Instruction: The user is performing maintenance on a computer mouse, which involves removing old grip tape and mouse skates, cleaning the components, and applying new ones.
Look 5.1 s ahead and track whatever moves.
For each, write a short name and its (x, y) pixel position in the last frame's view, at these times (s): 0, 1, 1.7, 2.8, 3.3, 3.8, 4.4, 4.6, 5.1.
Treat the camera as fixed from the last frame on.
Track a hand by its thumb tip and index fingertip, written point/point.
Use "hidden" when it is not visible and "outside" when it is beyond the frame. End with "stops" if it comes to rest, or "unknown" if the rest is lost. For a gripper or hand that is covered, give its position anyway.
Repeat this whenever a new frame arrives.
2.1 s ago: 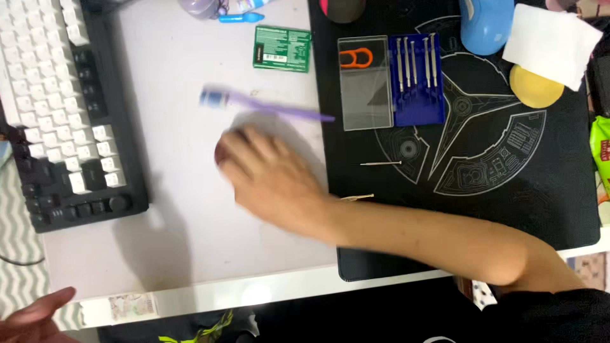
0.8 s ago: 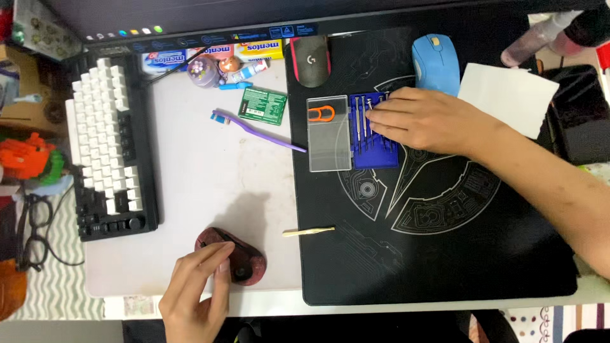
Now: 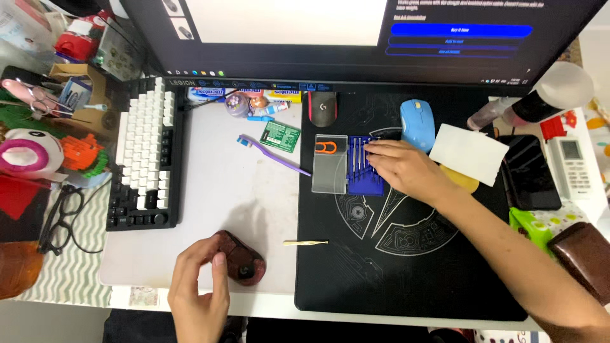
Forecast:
dark red patterned mouse: (238, 258) (214, 258) (212, 258) (372, 171) stops
blue screwdriver case with clear lid: (349, 165) (260, 191) (220, 190) stops
light blue mouse: (417, 125) (417, 125) (417, 125) (417, 125) (417, 125) (417, 125) (419, 119) (429, 116) (429, 116)
black USB cable: hidden hidden hidden hidden (368, 111) (381, 110) (382, 112) (383, 110) (396, 114)
small black USB receiver adapter: hidden hidden hidden hidden hidden (381, 123) (381, 126) (385, 123) (397, 120)
left hand: (221, 257)/(224, 242) (235, 277)/(179, 255) (224, 273)/(172, 251) (376, 182)/(346, 145) (363, 114)/(367, 111) (382, 100)/(389, 103) (381, 100)/(391, 107) (384, 99)/(392, 105) (395, 105)/(400, 109)
right hand: (374, 168)/(364, 160) (278, 231)/(263, 175) (290, 203)/(289, 180) (441, 75)/(435, 66) (411, 98)/(412, 98) (380, 119)/(377, 126) (400, 124)/(411, 106) (408, 120)/(409, 109) (392, 130)/(392, 139)

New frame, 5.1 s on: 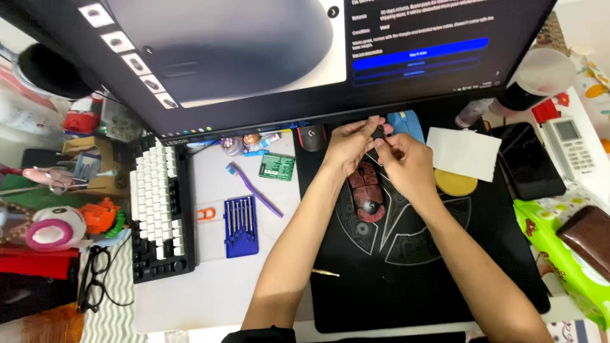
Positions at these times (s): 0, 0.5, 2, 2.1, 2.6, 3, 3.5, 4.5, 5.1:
dark red patterned mouse: (366, 191) (366, 191) (377, 156) (376, 155) (378, 159) (379, 157) (373, 157) (356, 164) (352, 153)
black USB cable: (379, 127) (375, 128) (363, 125) (363, 125) (365, 127) (367, 123) (358, 124) stops
small black USB receiver adapter: (377, 138) (425, 207) (430, 206) (430, 206) (430, 206) (430, 206) (430, 206) hidden hidden
left hand: (377, 118)/(383, 120) (374, 118)/(380, 122) (369, 120)/(369, 127) (366, 124)/(364, 127) (368, 128)/(368, 132) (363, 125)/(365, 127) (362, 143)/(370, 143) (348, 149)/(365, 149) (370, 170)/(329, 132)
right hand: (377, 145)/(379, 152) (422, 215)/(427, 207) (367, 168)/(374, 147) (366, 168)/(377, 147) (365, 177)/(390, 159) (359, 173)/(397, 157) (360, 171)/(373, 150) (414, 152)/(405, 145) (393, 142)/(397, 122)

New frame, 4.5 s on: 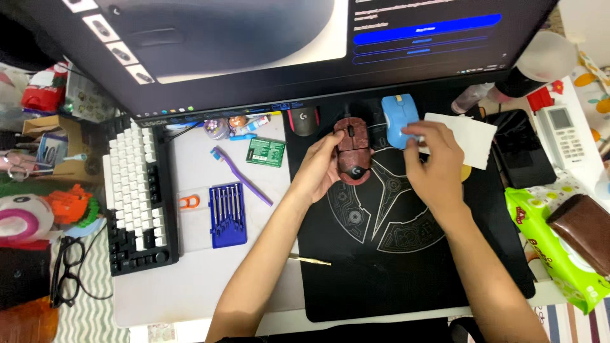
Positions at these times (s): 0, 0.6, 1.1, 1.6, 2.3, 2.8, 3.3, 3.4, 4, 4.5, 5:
dark red patterned mouse: (353, 151) (347, 139) (349, 141) (350, 143) stops
left hand: (344, 134)/(362, 134) (366, 156)/(324, 116) (367, 155)/(338, 116) (371, 168)/(341, 121) (370, 170)/(349, 126) (371, 170)/(348, 126) (367, 173)/(342, 127) (367, 172)/(341, 125) (366, 169)/(346, 128) (367, 171)/(348, 130) (369, 172)/(337, 126)
right hand: (414, 138)/(405, 131) (391, 127)/(395, 106) (399, 128)/(403, 106) (398, 130)/(403, 107) (399, 129)/(402, 109) (398, 129)/(402, 108) (395, 131)/(400, 108) (397, 129)/(398, 109) (392, 127)/(400, 106) (392, 128)/(400, 106) (398, 125)/(399, 117)

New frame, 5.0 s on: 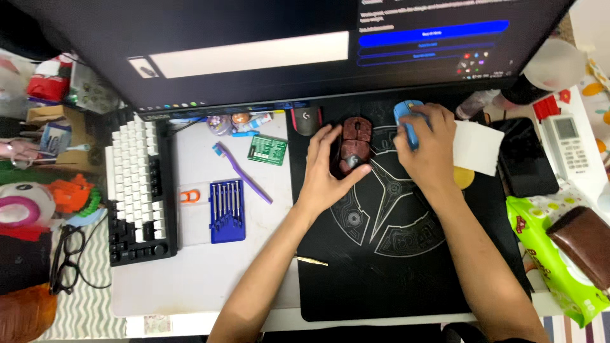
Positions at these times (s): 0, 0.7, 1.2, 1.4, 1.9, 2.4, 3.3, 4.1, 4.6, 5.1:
black and pink mouse: (306, 119) (306, 119) (306, 119) (306, 119) (312, 112) (319, 128) (316, 124) (306, 131) stops
black USB cable: (358, 110) (360, 108) (373, 102) (359, 108) (356, 112) (342, 109) (368, 108) (369, 115) (373, 122) (378, 123)
left hand: (369, 174)/(339, 127) (355, 168)/(336, 129) (364, 173)/(342, 131) (371, 159)/(339, 125) (329, 109)/(303, 116) (324, 145)/(318, 114) (328, 134)/(316, 110) (373, 155)/(341, 124) (361, 164)/(342, 130) (367, 162)/(359, 133)
right hand: (400, 128)/(401, 120) (354, 102)/(359, 108) (371, 98)/(380, 96) (356, 100)/(367, 115) (355, 103)/(362, 106) (348, 106)/(347, 107) (371, 104)/(368, 101) (370, 104)/(370, 111) (373, 115)/(370, 111) (377, 117)/(375, 114)

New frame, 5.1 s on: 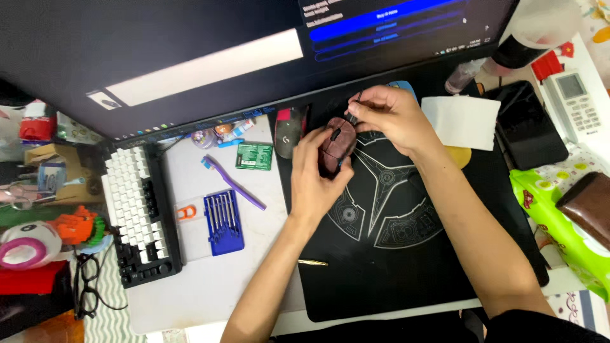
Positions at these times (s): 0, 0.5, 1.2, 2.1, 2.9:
light blue mouse: (403, 97) (403, 97) (403, 97) (403, 97) (394, 118)
black USB cable: (352, 115) (377, 116) (364, 125) (353, 117) hidden
small black USB receiver adapter: (415, 180) (415, 180) (355, 144) (348, 126) hidden
left hand: (345, 158)/(331, 130) (435, 189)/(396, 163) (363, 149)/(363, 141) (354, 135)/(358, 133) (340, 118)/(331, 98)
right hand: (352, 108)/(350, 104) (374, 107)/(372, 101) (363, 118)/(357, 114) (355, 114)/(364, 122) (402, 102)/(402, 94)

